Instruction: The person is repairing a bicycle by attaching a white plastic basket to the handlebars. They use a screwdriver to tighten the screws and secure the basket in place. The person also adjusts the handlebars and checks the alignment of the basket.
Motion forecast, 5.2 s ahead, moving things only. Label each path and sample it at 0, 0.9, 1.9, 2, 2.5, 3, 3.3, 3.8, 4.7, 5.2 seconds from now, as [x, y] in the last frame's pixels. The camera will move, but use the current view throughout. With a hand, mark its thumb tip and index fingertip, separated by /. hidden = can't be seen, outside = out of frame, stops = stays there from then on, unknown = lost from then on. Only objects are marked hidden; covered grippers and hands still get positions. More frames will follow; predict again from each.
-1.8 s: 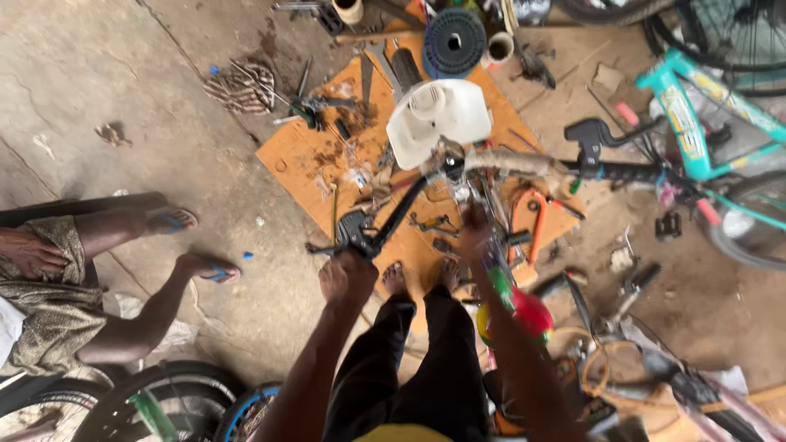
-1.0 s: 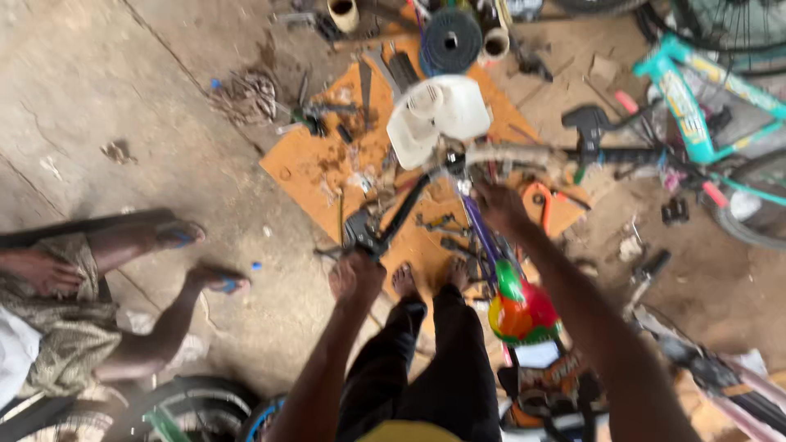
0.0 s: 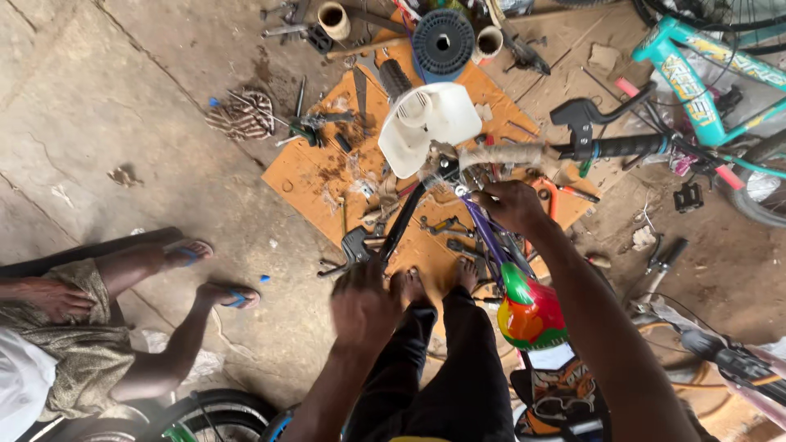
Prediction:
purple child's bicycle with white front piece: [488, 236] [494, 234] [488, 237] [490, 229] [490, 229] [491, 228] [499, 247] [491, 237] stops
silver wrench: [475, 195] [462, 206] [437, 227] [457, 214] [467, 194] [436, 217] [465, 203] [468, 194] [439, 216] [473, 197]
left hand: [399, 275]/[379, 254] [462, 171]/[441, 149] [457, 173]/[440, 155] [459, 169]/[442, 150] [459, 177]/[437, 159] [458, 172]/[437, 159] [460, 173]/[439, 153] [464, 178]/[440, 158] [457, 177]/[443, 156] [460, 172]/[444, 158]
right hand: [473, 197]/[483, 197] [461, 199]/[461, 195] [431, 223]/[435, 223] [448, 222]/[451, 223] [466, 197]/[467, 191] [416, 222]/[417, 217] [467, 202]/[467, 200] [466, 193]/[470, 187] [433, 229]/[430, 219] [479, 194]/[486, 193]

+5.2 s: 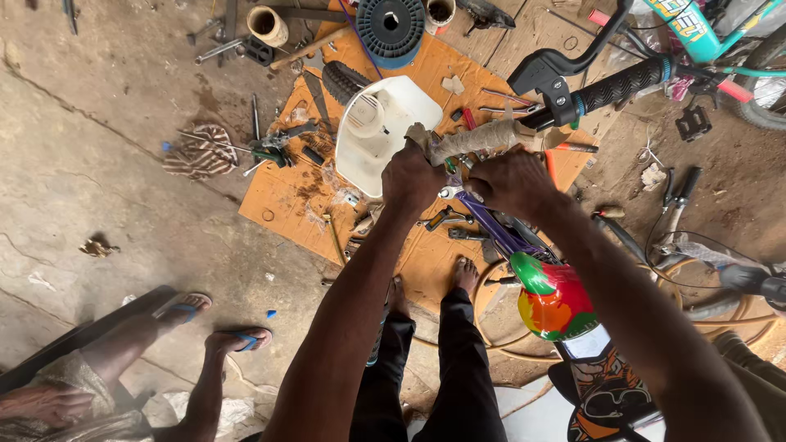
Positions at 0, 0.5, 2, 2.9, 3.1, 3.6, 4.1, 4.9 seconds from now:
purple child's bicycle with white front piece: [495, 230] [491, 215] [484, 218] [497, 237] [497, 227] [484, 220] [490, 225] [496, 223]
silver wrench: [463, 190] [435, 196] [459, 203] [458, 199] [457, 190] [416, 212] [452, 192] [458, 210]
right hand: [468, 186]/[476, 183] [417, 203]/[409, 203] [465, 207]/[468, 207] [467, 197]/[474, 196] [464, 193]/[474, 190] [391, 257]/[395, 247] [467, 184]/[471, 181] [468, 200]/[478, 201]

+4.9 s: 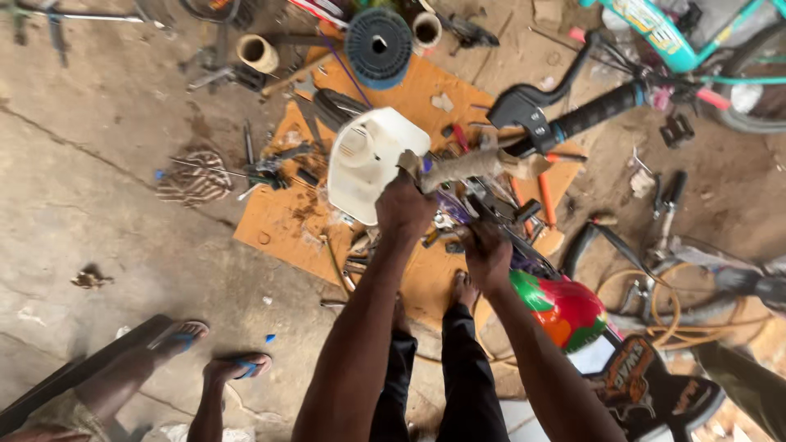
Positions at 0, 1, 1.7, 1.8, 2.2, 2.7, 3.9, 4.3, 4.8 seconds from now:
silver wrench: [453, 230] [450, 208] [447, 235] [449, 215] [448, 210] [450, 239] [454, 209] [435, 234] [454, 213]
right hand: [463, 220]/[473, 221] [462, 209]/[471, 206] [449, 256]/[445, 251] [463, 232]/[462, 228] [456, 212]/[462, 211] [450, 247]/[452, 241] [465, 207]/[474, 203] [449, 229]/[443, 230] [466, 211]/[473, 206]

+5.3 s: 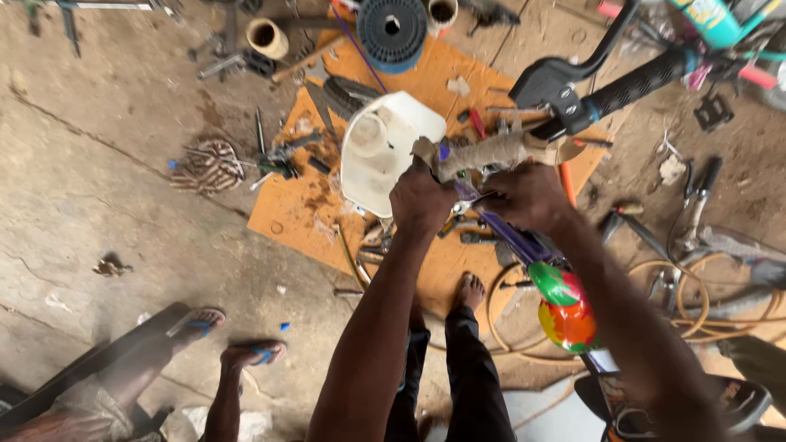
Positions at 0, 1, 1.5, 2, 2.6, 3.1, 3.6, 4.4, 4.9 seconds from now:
silver wrench: [473, 201] [473, 207] [470, 204] [459, 219] [469, 203] stops
left hand: [462, 184]/[434, 168] [444, 182]/[423, 168] [444, 181]/[422, 161] [444, 174]/[425, 157] [447, 178]/[425, 161] [447, 180]/[422, 163] [460, 178]/[427, 153] [444, 178]/[423, 163] [446, 181]/[424, 160]
right hand: [483, 207]/[483, 197] [486, 214]/[490, 212] [485, 208]/[489, 204] [451, 219]/[453, 210] [482, 206]/[486, 202] [488, 199]/[495, 201] [488, 204]/[489, 199] [487, 201]/[496, 199] [487, 202]/[505, 196]

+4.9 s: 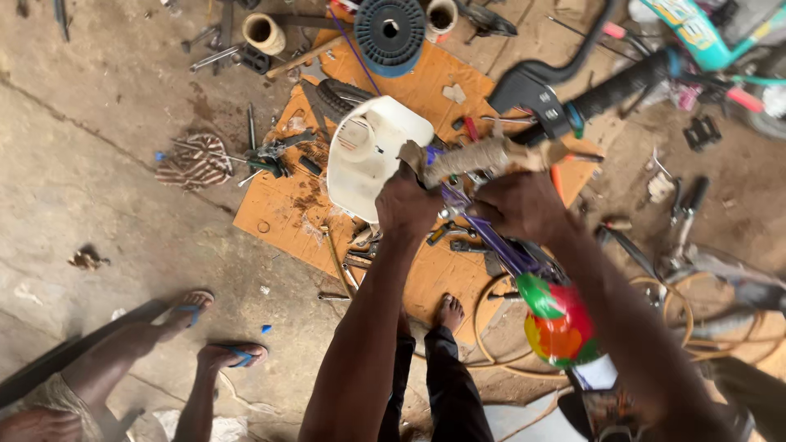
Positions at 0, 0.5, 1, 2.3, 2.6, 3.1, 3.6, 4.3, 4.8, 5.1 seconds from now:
silver wrench: [461, 211] [429, 250] [456, 209] [458, 210] [451, 227] [456, 213] [459, 214] [460, 216] [438, 226] [458, 214]
left hand: [438, 189]/[417, 166] [425, 186]/[399, 159] [432, 183]/[409, 165] [442, 188]/[414, 178] [433, 187]/[409, 172] [431, 183]/[409, 166] [434, 185]/[406, 169] [435, 190]/[409, 175] [435, 181]/[406, 164] [433, 184]/[407, 166]
right hand: [479, 211]/[496, 206] [435, 270]/[432, 257] [468, 199]/[477, 196] [471, 210]/[479, 203] [463, 227]/[457, 229] [466, 216]/[481, 214] [470, 227]/[483, 218] [468, 223]/[483, 222] [433, 246]/[431, 244] [475, 223]/[480, 218]

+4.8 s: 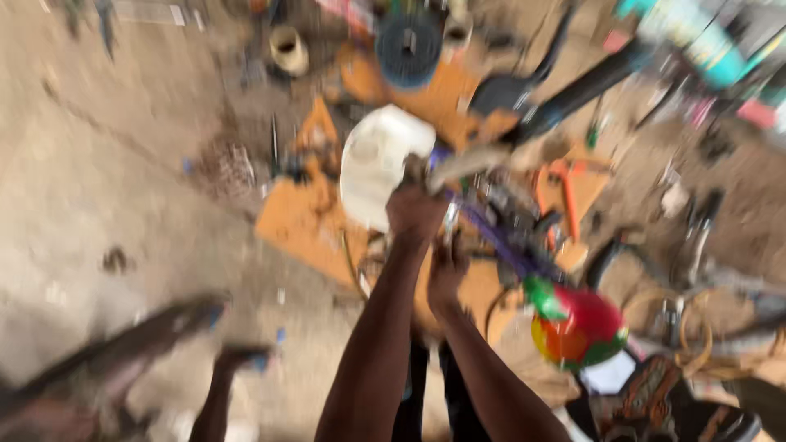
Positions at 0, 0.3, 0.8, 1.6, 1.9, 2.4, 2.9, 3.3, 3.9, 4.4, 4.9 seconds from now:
silver wrench: [448, 230] [468, 216] [468, 216] [456, 245] [469, 215] [468, 209] [468, 223] [470, 221] [465, 225] [460, 243] [462, 211]
left hand: [446, 184]/[419, 169] [444, 188]/[420, 170] [450, 190]/[423, 178] [440, 190]/[418, 173] [446, 186]/[421, 170] [447, 186]/[423, 172] [444, 190]/[415, 174] [448, 197]/[416, 179] [435, 200]/[412, 173] [439, 192]/[420, 175] [436, 189]/[417, 173]
right hand: [443, 248]/[441, 247] [484, 225]/[489, 220] [479, 220]/[488, 216] [462, 255]/[464, 252] [493, 217]/[496, 214] [484, 201]/[494, 198] [481, 220]/[489, 217] [477, 228]/[491, 224] [479, 228]/[486, 224] [468, 252]/[469, 254] [468, 198]/[477, 188]

